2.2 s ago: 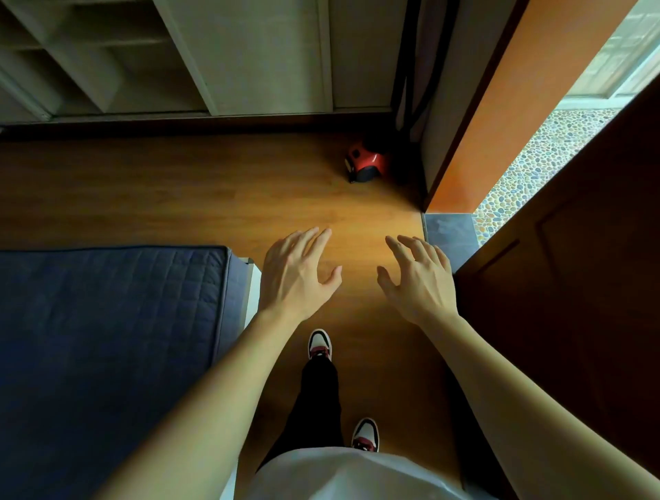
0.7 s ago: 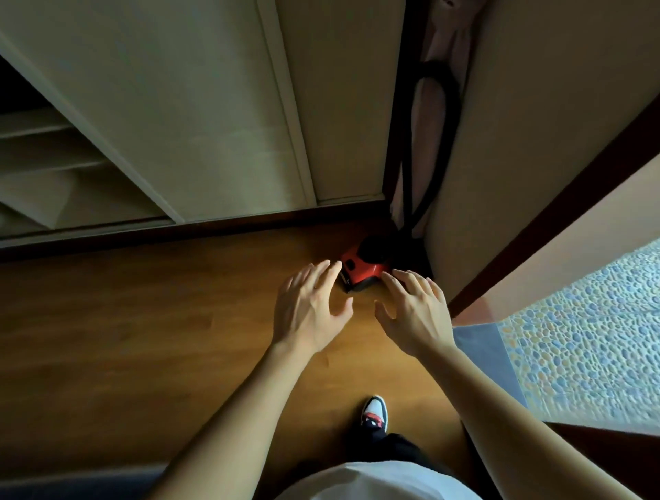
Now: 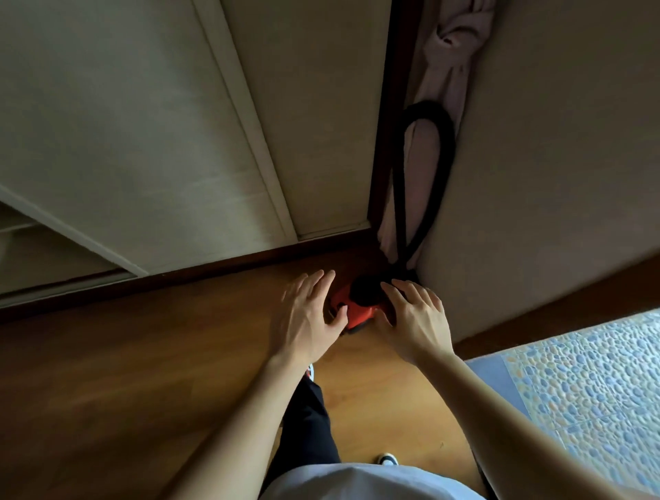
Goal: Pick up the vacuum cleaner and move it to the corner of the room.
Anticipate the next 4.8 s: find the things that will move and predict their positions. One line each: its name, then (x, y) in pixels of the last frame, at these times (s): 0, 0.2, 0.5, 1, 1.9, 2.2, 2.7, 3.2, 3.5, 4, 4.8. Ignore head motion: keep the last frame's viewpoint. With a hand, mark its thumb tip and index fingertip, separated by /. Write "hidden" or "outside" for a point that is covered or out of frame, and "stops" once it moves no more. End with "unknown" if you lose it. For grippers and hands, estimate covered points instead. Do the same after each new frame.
red and black vacuum cleaner: (359, 304) (359, 304) (359, 304) (359, 304) (359, 304) (359, 304) (361, 308) (360, 309) (358, 309) (351, 296) (317, 249)
black power cord with plug: hidden hidden hidden hidden hidden hidden hidden (337, 318) hidden hidden (265, 263)
left hand: (344, 306)/(329, 274) (321, 256)/(316, 229) (313, 213)/(315, 191) (343, 221)/(348, 200) (371, 279)/(371, 266) (372, 283)/(370, 272) (376, 286)/(372, 284) (377, 288)/(372, 291) (375, 288)/(372, 291) (367, 274)/(364, 278) (334, 200)/(326, 206)
right hand: (378, 310)/(388, 290) (360, 267)/(374, 251) (350, 232)/(368, 221) (376, 238)/(395, 229) (395, 278)/(406, 270) (398, 274)/(408, 269) (393, 260)/(401, 255) (395, 260)/(396, 261) (395, 259)/(397, 258) (389, 250)/(391, 248) (369, 171)/(372, 169)

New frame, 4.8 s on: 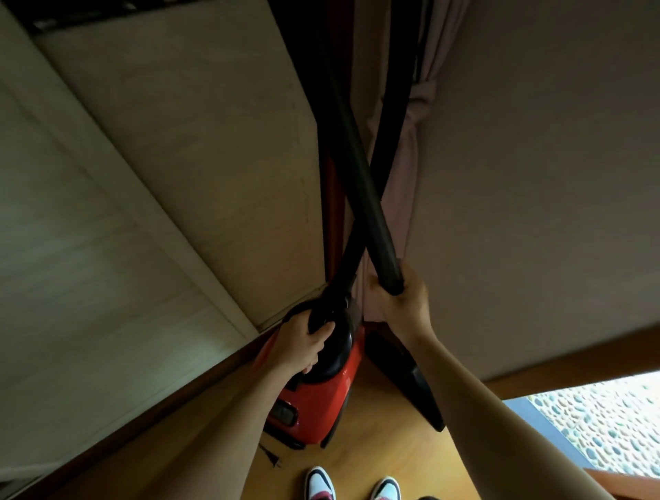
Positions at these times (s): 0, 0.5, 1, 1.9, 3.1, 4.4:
red and black vacuum cleaner: (320, 381) (267, 430) outside outside hidden hidden
black power cord with plug: (270, 456) outside outside outside hidden hidden
left hand: (332, 324)/(326, 336) (280, 339)/(273, 354) (174, 491)/outside unknown
right hand: (370, 281)/(379, 281) (329, 299)/(345, 299) (234, 417)/(257, 417) unknown

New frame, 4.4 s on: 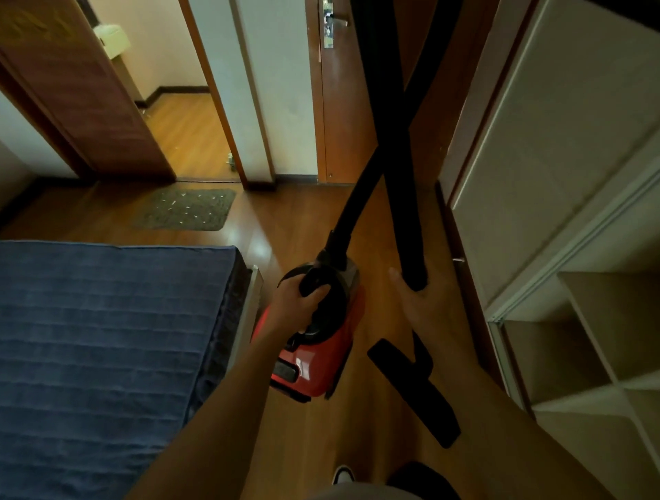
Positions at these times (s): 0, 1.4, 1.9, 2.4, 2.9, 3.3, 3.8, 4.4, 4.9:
red and black vacuum cleaner: (315, 341) (310, 149) (267, 114) (231, 106) (196, 87) (174, 88) (112, 102) (54, 111) outside
black power cord with plug: hidden (300, 187) (270, 153) (238, 140) (210, 129) hidden hidden hidden (26, 142)
left hand: (325, 286)/(322, 297) (299, 131)/(297, 137) (259, 110)/(260, 111) (220, 96)/(221, 97) (180, 82)/(180, 84) (153, 80)/(152, 86) (95, 94)/(92, 100) (36, 100)/(34, 106) outside
right hand: (391, 270)/(398, 264) (340, 110)/(345, 110) (285, 79)/(284, 73) (242, 77)/(244, 75) (196, 60)/(200, 57) (163, 64)/(167, 58) (100, 75)/(106, 71) (44, 81)/(51, 80) outside

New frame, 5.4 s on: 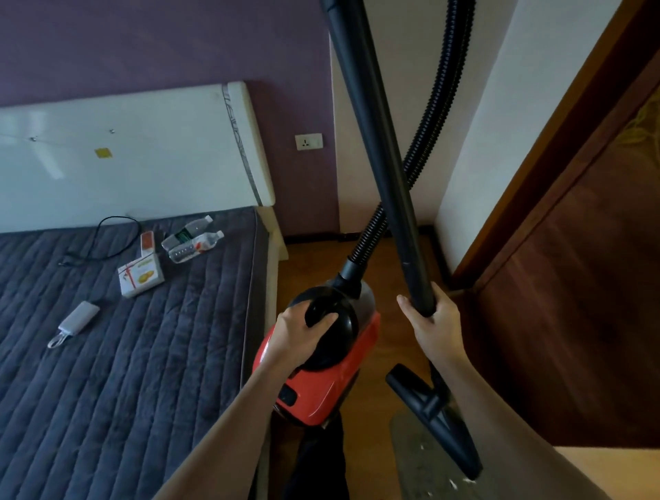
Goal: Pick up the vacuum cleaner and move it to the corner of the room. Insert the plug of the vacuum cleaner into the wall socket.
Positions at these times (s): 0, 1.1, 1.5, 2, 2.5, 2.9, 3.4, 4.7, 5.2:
red and black vacuum cleaner: (320, 366) (349, 179) (375, 170) (366, 199) (368, 237) (374, 245) (378, 245) stops
left hand: (333, 315)/(331, 304) (362, 156)/(359, 156) (385, 149)/(382, 150) (378, 179)/(377, 183) (377, 225)/(377, 226) (383, 237)/(382, 238) (389, 236)/(387, 236) (390, 235)/(388, 231) (389, 234)/(387, 230)
right hand: (399, 302)/(408, 309) (399, 146)/(406, 147) (424, 134)/(428, 131) (413, 169)/(416, 165) (407, 206)/(410, 204) (411, 211)/(414, 212) (416, 212)/(418, 212) (418, 217)/(423, 215) (415, 231)/(428, 222)

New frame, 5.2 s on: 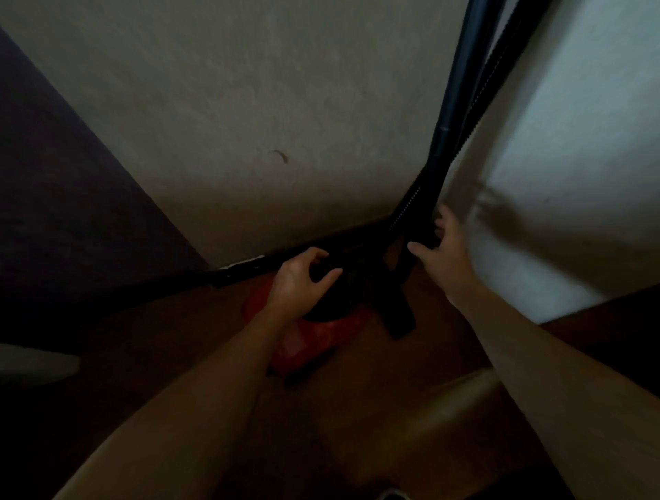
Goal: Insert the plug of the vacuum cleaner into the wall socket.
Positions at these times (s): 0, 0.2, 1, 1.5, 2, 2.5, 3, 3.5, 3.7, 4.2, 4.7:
red and black vacuum cleaner: (313, 320) (313, 320) (294, 328) (305, 315) stops
black power cord with plug: (256, 402) (256, 402) (256, 402) (256, 402) (246, 405) (256, 421) (254, 423) (255, 420) (252, 420) (248, 439) (243, 447)
left hand: (338, 270)/(327, 255) (311, 284)/(299, 267) (226, 350)/(218, 329) (263, 348)/(249, 335) (253, 365)/(235, 350) (250, 364)/(250, 375) (259, 366)/(251, 379) (230, 350)/(233, 350) (247, 346)/(242, 334) (271, 355)/(262, 356) (248, 378)/(241, 378)
right hand: (409, 245)/(438, 211) (397, 247)/(427, 216) (254, 359)/(238, 314) (290, 322)/(287, 294) (292, 321)/(291, 299) (290, 319)/(292, 299) stops

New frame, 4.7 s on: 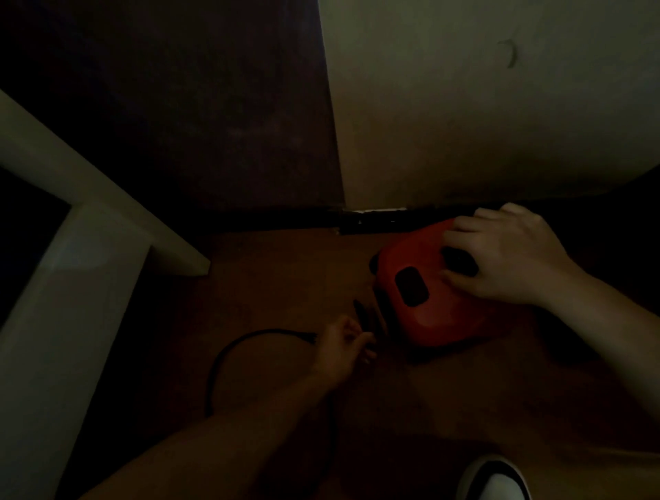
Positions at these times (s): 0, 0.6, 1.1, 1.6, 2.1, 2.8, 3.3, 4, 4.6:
black power cord with plug: (332, 407) (335, 392) (337, 384) (340, 372) (282, 330) stops
left hand: (366, 336)/(361, 332) (366, 296)/(365, 279) (381, 285)/(377, 286) (386, 294)/(381, 286) (381, 309)/(374, 291) (355, 318)/(351, 309) (364, 296)/(365, 283) (387, 286)/(379, 284) (392, 289)/(372, 271)

